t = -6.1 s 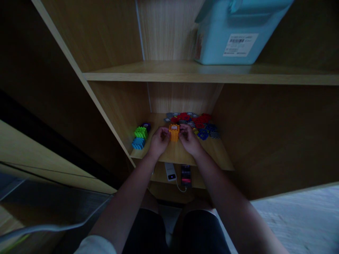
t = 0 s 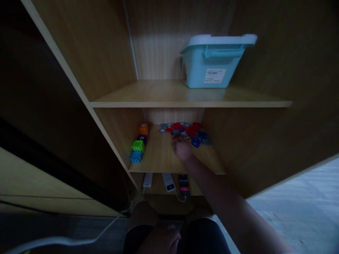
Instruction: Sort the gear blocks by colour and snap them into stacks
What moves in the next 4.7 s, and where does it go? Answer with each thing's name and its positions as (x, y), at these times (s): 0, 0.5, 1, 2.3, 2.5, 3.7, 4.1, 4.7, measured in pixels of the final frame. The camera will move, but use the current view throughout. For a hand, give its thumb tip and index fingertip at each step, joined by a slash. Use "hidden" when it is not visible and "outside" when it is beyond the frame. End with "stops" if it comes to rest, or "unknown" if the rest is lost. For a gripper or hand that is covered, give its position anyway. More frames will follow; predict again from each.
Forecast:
grey gear block: hidden hidden hidden (182, 138) (178, 139) (173, 146) stops
left hand: (184, 247)/(184, 237) (175, 159)/(178, 155) (173, 150)/(172, 148) (167, 148)/(172, 148) (169, 147)/(171, 144) (166, 147)/(169, 146) (166, 147)/(170, 146) (168, 151)/(171, 146)
right hand: (174, 143)/(175, 141) (178, 145)/(178, 143) (183, 142)/(184, 136) (185, 139)/(183, 139) (181, 140)/(178, 140) (175, 151)/(174, 146) (175, 151)/(174, 145) (176, 151)/(175, 143)

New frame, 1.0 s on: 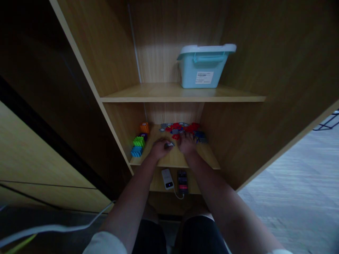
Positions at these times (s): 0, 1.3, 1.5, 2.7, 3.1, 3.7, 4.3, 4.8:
grey gear block: hidden (180, 136) (176, 137) (171, 143) stops
left hand: (171, 147)/(171, 145) (166, 145)/(170, 145) (168, 144)/(169, 141) (165, 144)/(168, 143) (165, 144)/(168, 143) (167, 148)/(169, 144) stops
right hand: (181, 140)/(182, 134) (183, 137)/(181, 137) (179, 137)/(176, 138) (173, 148)/(172, 143) (173, 147)/(173, 142) (174, 148)/(173, 141) stops

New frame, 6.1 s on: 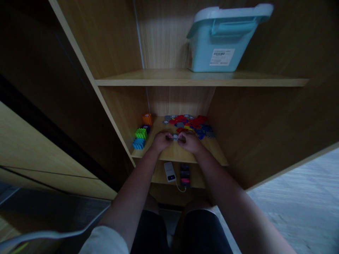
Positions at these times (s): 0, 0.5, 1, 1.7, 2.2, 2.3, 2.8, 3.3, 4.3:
grey gear block: (166, 122) (166, 122) (166, 126) (166, 131) (173, 134) stops
left hand: (170, 140)/(173, 139) (166, 133)/(168, 127) (167, 130)/(168, 126) (169, 131)/(168, 132) (175, 137)/(174, 134) (173, 135)/(174, 134) (169, 135)/(173, 133) (169, 136)/(173, 134) (170, 139)/(172, 136)

